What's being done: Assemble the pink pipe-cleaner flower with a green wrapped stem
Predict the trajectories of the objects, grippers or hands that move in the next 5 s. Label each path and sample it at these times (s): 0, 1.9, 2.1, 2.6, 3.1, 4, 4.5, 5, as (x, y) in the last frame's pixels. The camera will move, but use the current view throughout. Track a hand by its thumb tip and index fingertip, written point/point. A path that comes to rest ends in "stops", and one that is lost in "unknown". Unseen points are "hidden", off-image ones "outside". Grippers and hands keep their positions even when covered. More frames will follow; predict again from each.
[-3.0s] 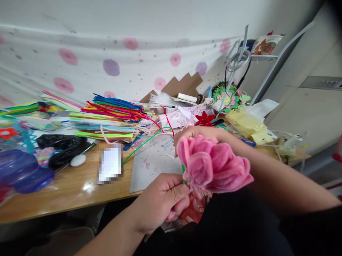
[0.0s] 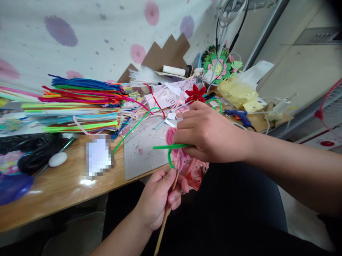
pink pipe-cleaner flower on a wooden stick: (181, 153) (174, 127) (188, 133) (183, 138) (172, 138) outside outside outside
green pipe cleaner: (172, 148) (157, 155) (163, 157) (180, 124) (178, 128) outside outside (9, 124)
left hand: (177, 167)/(180, 180) (157, 158)/(156, 181) (166, 161)/(169, 177) (170, 161)/(173, 171) (163, 160)/(167, 169) (3, 186)/(12, 184) (12, 179)/(19, 179) (25, 175)/(32, 175)
right hand: (180, 142)/(185, 145) (178, 148)/(174, 149) unknown

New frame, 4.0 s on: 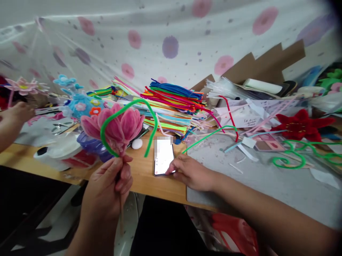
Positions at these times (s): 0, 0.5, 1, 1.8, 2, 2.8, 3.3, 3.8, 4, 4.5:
pink pipe-cleaner flower on a wooden stick: (115, 129) (118, 127) (125, 127) (132, 125) (132, 126) (130, 128) (129, 128) (130, 128) stops
green pipe cleaner: (131, 104) (132, 108) (138, 110) (147, 108) (147, 109) (144, 111) (143, 112) (144, 111) stops
left hand: (126, 159)/(129, 159) (128, 154)/(130, 155) (134, 154)/(136, 155) (141, 152)/(144, 153) stops
right hand: (175, 176)/(169, 174) (168, 153)/(163, 151) (179, 146)/(174, 144) (181, 159)/(176, 157) (181, 158)/(177, 155) (173, 164)/(171, 164) (178, 154)/(179, 155) (179, 155)/(177, 154) stops

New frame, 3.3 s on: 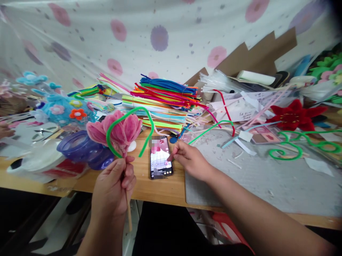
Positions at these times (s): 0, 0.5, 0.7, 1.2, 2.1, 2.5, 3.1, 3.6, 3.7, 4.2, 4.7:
pink pipe-cleaner flower on a wooden stick: (116, 132) (118, 131) (119, 131) (120, 130) (182, 141) (246, 154) (252, 154) (116, 132) (111, 134) (127, 129) (129, 127)
green pipe cleaner: (132, 112) (133, 111) (134, 110) (135, 110) (202, 131) (257, 180) (270, 168) (145, 110) (140, 112) (151, 109) (154, 108)
left hand: (129, 159)/(132, 159) (129, 159)/(133, 159) (131, 159)/(134, 159) (131, 159)/(135, 159) (185, 169)/(187, 177) (248, 184)/(248, 197) (260, 185)/(254, 194) (136, 171)/(139, 169) (133, 171)/(137, 170) (143, 160)/(146, 160) (145, 159)/(149, 159)
right hand: (175, 155)/(175, 156) (176, 156)/(174, 155) (176, 156)/(174, 156) (175, 157)/(172, 156) (223, 164)/(218, 163) (282, 181)/(262, 172) (314, 194)/(297, 187) (169, 169)/(163, 160) (169, 165)/(163, 158) (182, 154)/(177, 152) (182, 156)/(176, 155)

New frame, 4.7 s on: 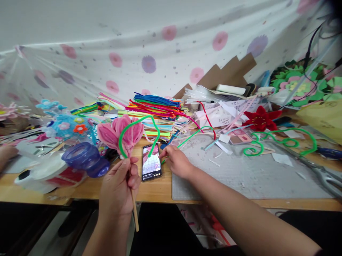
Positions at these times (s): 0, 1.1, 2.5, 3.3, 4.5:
pink pipe-cleaner flower on a wooden stick: (121, 136) (160, 145) (204, 151) (201, 151) (208, 155)
green pipe cleaner: (139, 121) (167, 157) (210, 176) hidden (216, 183)
left hand: (133, 159)/(136, 160) (169, 168)/(171, 174) (215, 179)/(213, 187) (209, 172)/(209, 183) (194, 175)/(189, 197)
right hand: (168, 159)/(162, 158) (176, 155)/(166, 155) (208, 168)/(212, 168) (211, 169)/(214, 171) (222, 191)/(218, 190)

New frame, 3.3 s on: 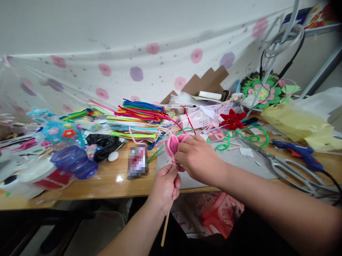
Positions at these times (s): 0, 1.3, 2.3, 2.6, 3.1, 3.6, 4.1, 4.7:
pink pipe-cleaner flower on a wooden stick: (174, 147) (179, 150) (202, 166) (190, 157) (215, 187) (196, 154) (208, 177) (202, 152)
green pipe cleaner: hidden (185, 172) (178, 173) (185, 172) (194, 169) (194, 167) (194, 166) (186, 162)
left hand: (179, 163)/(180, 173) (167, 166)/(162, 184) (172, 175)/(171, 180) (169, 166)/(169, 168) (180, 184)/(182, 182) (175, 164)/(171, 167) (175, 173)/(182, 169) (180, 163)/(178, 162)
right hand: (180, 160)/(182, 162) (191, 178)/(189, 179) unknown

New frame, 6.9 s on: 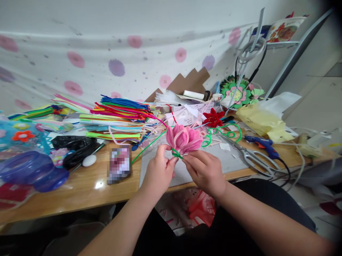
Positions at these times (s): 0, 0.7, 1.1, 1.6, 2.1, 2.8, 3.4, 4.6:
pink pipe-cleaner flower on a wooden stick: (183, 140) (185, 137) (182, 135) (189, 137) (192, 138) (190, 136) (185, 134) (180, 131)
green pipe cleaner: (177, 154) (176, 153) (176, 151) (180, 152) (182, 152) (180, 150) (178, 150) (190, 147)
left hand: (175, 158)/(173, 153) (179, 157)/(175, 154) (177, 153)/(172, 150) (182, 157)/(177, 152) (182, 159)/(181, 151) (180, 157)/(177, 150) (180, 157)/(178, 151) (188, 143)/(188, 144)
right hand: (187, 162)/(182, 160) (186, 157)/(178, 154) (183, 158)/(179, 162) (186, 153)/(183, 163) (183, 152)/(184, 158) (184, 150)/(184, 160) (182, 150)/(182, 160) (194, 155)/(191, 166)

